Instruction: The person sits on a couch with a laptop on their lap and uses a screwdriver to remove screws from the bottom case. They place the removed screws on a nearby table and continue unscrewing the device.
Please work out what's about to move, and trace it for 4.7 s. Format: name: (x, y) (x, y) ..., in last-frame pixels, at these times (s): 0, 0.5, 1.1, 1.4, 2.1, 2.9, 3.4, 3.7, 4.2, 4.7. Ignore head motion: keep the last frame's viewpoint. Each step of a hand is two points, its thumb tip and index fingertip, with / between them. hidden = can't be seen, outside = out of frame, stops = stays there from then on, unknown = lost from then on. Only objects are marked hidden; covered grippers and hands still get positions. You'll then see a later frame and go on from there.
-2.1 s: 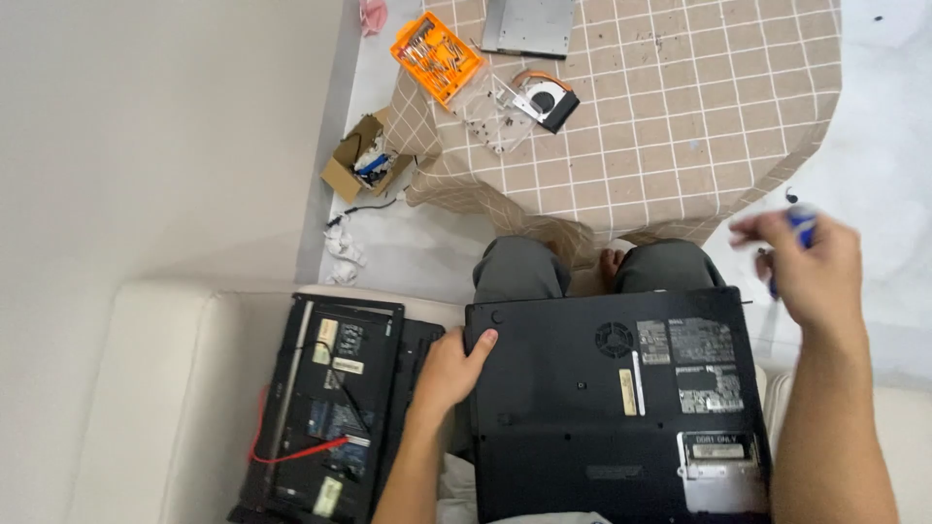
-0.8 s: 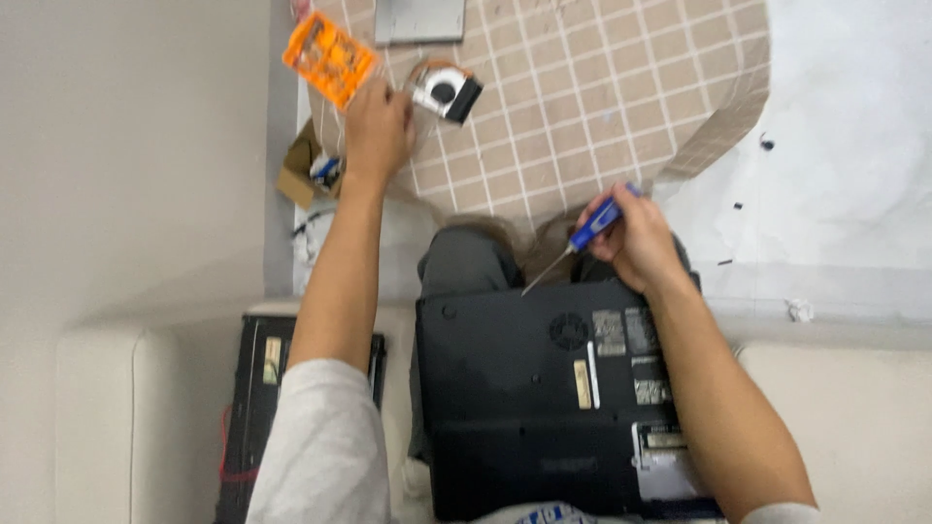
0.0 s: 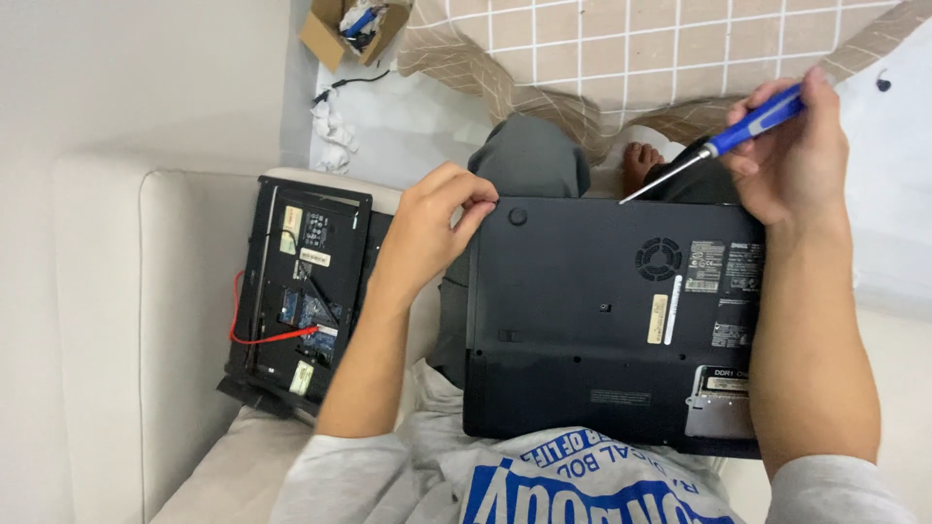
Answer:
blue-handled screwdriver: (732, 137) (727, 141) (730, 144) (735, 129) (586, 133) (595, 130) (619, 122) (717, 194) (663, 215) (671, 301)
small screw: hidden hidden (495, 200) (489, 198) (489, 198) (489, 198) (484, 203) (484, 217) (485, 241) (487, 268)
left hand: (486, 200)/(492, 204) (475, 196)/(480, 210) (491, 206)/(488, 199) (471, 198)/(483, 189) (478, 206)/(485, 195) (475, 210)/(484, 188) (472, 205)/(471, 203) (452, 217)/(447, 210) (463, 210)/(460, 207) (462, 257)/(465, 231)
right hand: (816, 69)/(759, 103) (806, 74)/(752, 105) (811, 74)/(754, 106) (814, 91)/(777, 94) (609, 100)/(603, 101) (636, 86)/(619, 93) (665, 78)/(649, 83) (795, 148)/(753, 160) (731, 184)/(699, 190) (749, 342)/(730, 296)

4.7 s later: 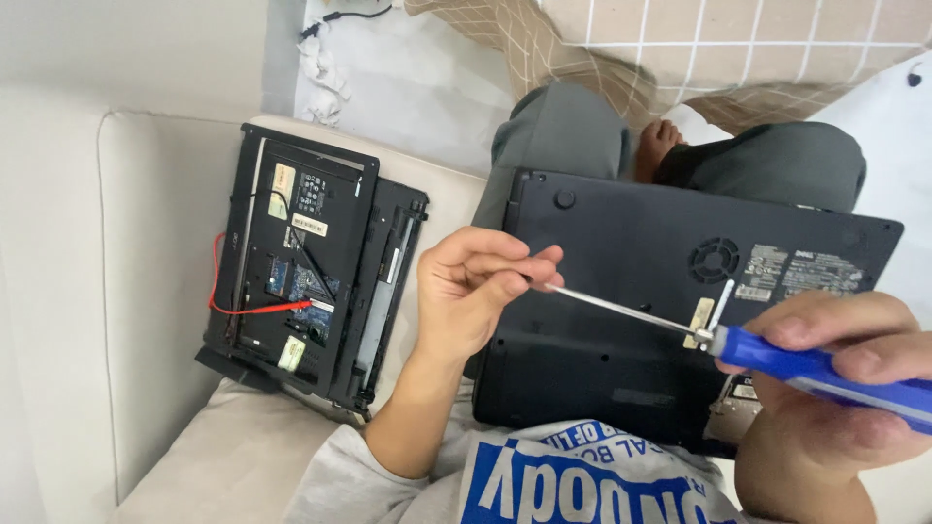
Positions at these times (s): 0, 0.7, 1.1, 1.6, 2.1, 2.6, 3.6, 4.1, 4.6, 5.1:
blue-handled screwdriver: (765, 355) (758, 359) (745, 329) (763, 219) (634, 205) (580, 217) (509, 238) (534, 223) (517, 227) (555, 223)
small screw: (533, 282) (542, 295) (546, 296) (568, 196) (529, 196) hidden hidden hidden hidden hidden
left hand: (520, 280)/(524, 249) (542, 302)/(527, 278) (552, 318)/(539, 290) (485, 214)/(492, 189) (502, 201)/(515, 178) (515, 214)/(525, 185) (556, 246)/(536, 219) (559, 236)/(553, 223) (565, 245)/(538, 218) (567, 227)/(558, 223)
right hand: (870, 424)/(840, 361) (782, 384)/(861, 370) (801, 357)/(845, 318) (790, 238)/(849, 195) (626, 217)/(658, 178) (575, 233)/(581, 206) (510, 260)/(574, 203) (546, 230)/(589, 216) (512, 249)/(621, 211) (604, 215)/(627, 206)

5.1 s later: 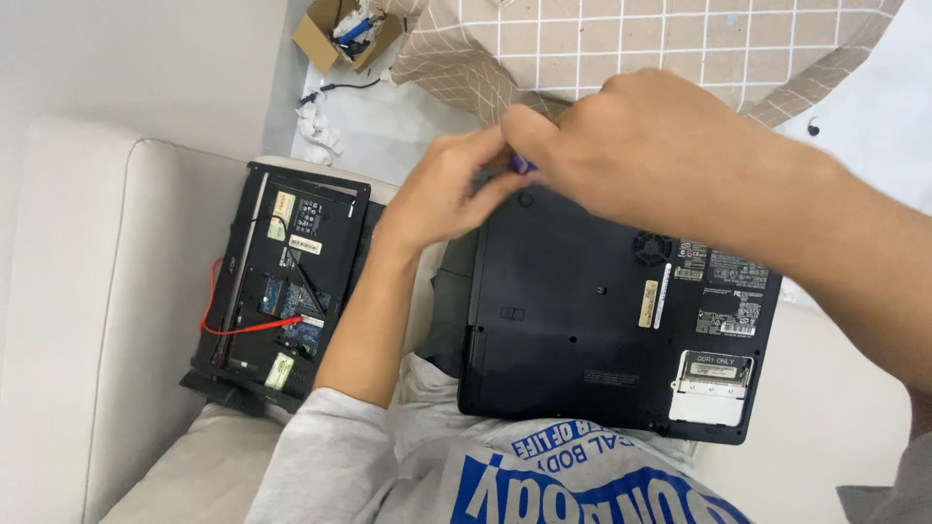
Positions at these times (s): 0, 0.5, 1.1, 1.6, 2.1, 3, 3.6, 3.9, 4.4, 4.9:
blue-handled screwdriver: (520, 164) (511, 172) (501, 181) (520, 182) (486, 178) (512, 177) (511, 176) stops
left hand: (530, 175)/(522, 170) (529, 182)/(502, 159) (520, 192)/(520, 164) (521, 183)/(530, 172) (518, 166)/(500, 166) (521, 182)/(520, 164) (522, 177)/(529, 137) (525, 178)/(510, 127) (532, 172)/(510, 127) (527, 185)/(518, 138)
right hand: (556, 158)/(570, 142) (487, 185)/(534, 134) (495, 203)/(562, 150) (531, 188)/(555, 157) (483, 175)/(550, 149) (515, 194)/(547, 148) (526, 170)/(524, 158) (545, 162)/(516, 136) (497, 199)/(527, 124) (506, 198)/(540, 138)

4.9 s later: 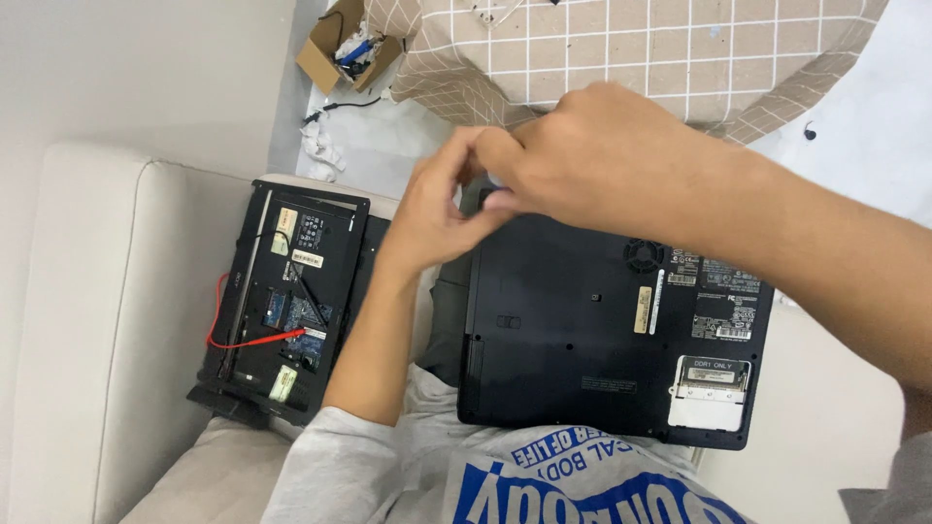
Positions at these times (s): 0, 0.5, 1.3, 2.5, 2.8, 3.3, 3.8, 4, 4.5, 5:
blue-handled screwdriver: (497, 183) (497, 184) (498, 186) (500, 179) (501, 177) (501, 173) (501, 169) (503, 180) (525, 140) (547, 138)
left hand: (514, 197)/(504, 153) (511, 189)/(492, 120) (535, 212)/(506, 113) (540, 225)/(505, 162) (508, 184)/(511, 158) (507, 177)/(500, 168) (516, 186)/(516, 152) (510, 194)/(492, 195) (489, 177)/(503, 139) (482, 199)/(490, 181)
right hand: (495, 210)/(525, 153) (488, 205)/(485, 151) (497, 205)/(523, 142) (480, 185)/(515, 148) (502, 198)/(481, 164) (507, 189)/(500, 158) (506, 189)/(532, 148) (486, 205)/(490, 136) (508, 173)/(520, 123) (529, 163)/(546, 120)

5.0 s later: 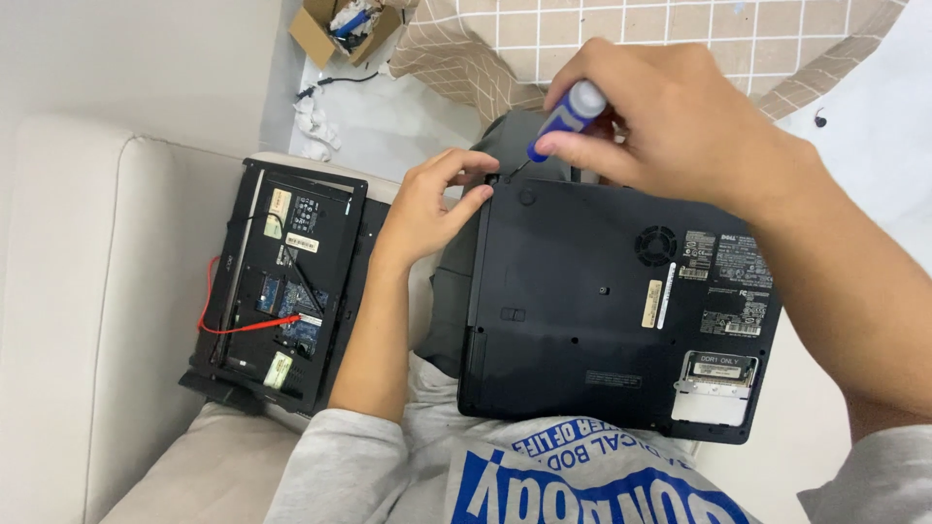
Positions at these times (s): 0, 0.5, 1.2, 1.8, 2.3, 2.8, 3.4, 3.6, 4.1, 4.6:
blue-handled screwdriver: (562, 124) (546, 150) hidden hidden (505, 138) (504, 151) (511, 151) (513, 160) (513, 166) (512, 175)
left hand: (487, 187)/(496, 167) (498, 191)/(507, 172) (495, 182)/(502, 173) (482, 183)/(475, 182) (507, 166)/(497, 163) (501, 181)/(528, 142) (528, 169)/(506, 139) (513, 172)/(528, 143) (533, 196)/(481, 108) (419, 88)/outside
right hand: (541, 151)/(562, 104) (544, 170)/(545, 136) (508, 181)/(519, 150) (471, 181)/(514, 138) (483, 151)/(552, 123) (563, 173)/(551, 186) (498, 176)/(558, 124) (523, 175)/(562, 133) (496, 132)/(456, 154) (554, 309)/(504, 141)

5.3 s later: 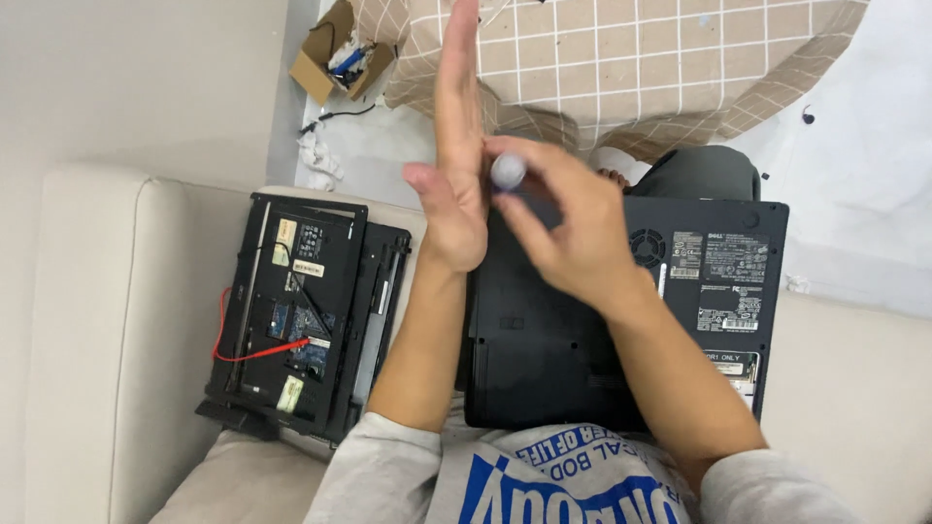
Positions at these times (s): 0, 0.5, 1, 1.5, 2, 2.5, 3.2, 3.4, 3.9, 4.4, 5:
blue-handled screwdriver: (507, 173) (620, 131) (642, 134) (672, 151) (673, 148) (716, 153) (594, 303) (596, 226) (516, 184) (509, 129) (532, 149)
small silver screw: hidden hidden hidden hidden hidden hidden (555, 331) (540, 302) (509, 242) (486, 195) (486, 195)
left hand: (411, 180)/(458, 21) (472, 202)/(479, 172) (510, 225)/(503, 219) outside outside (466, 39)/(470, 51) (556, 333)/(551, 327) (486, 260)/(497, 258) (459, 214)/(466, 207) (453, 219)/(462, 210) (472, 207)/(482, 183)
right hand: (503, 196)/(494, 150) (642, 111)/(659, 67) (691, 109)/(693, 72) (707, 131)/(703, 115) (704, 131)/(699, 113) (682, 156)/(666, 148) (542, 336)/(545, 331) (537, 245)/(546, 238) (511, 196)/(509, 183) (485, 155)/(503, 161) (517, 149)/(524, 136)

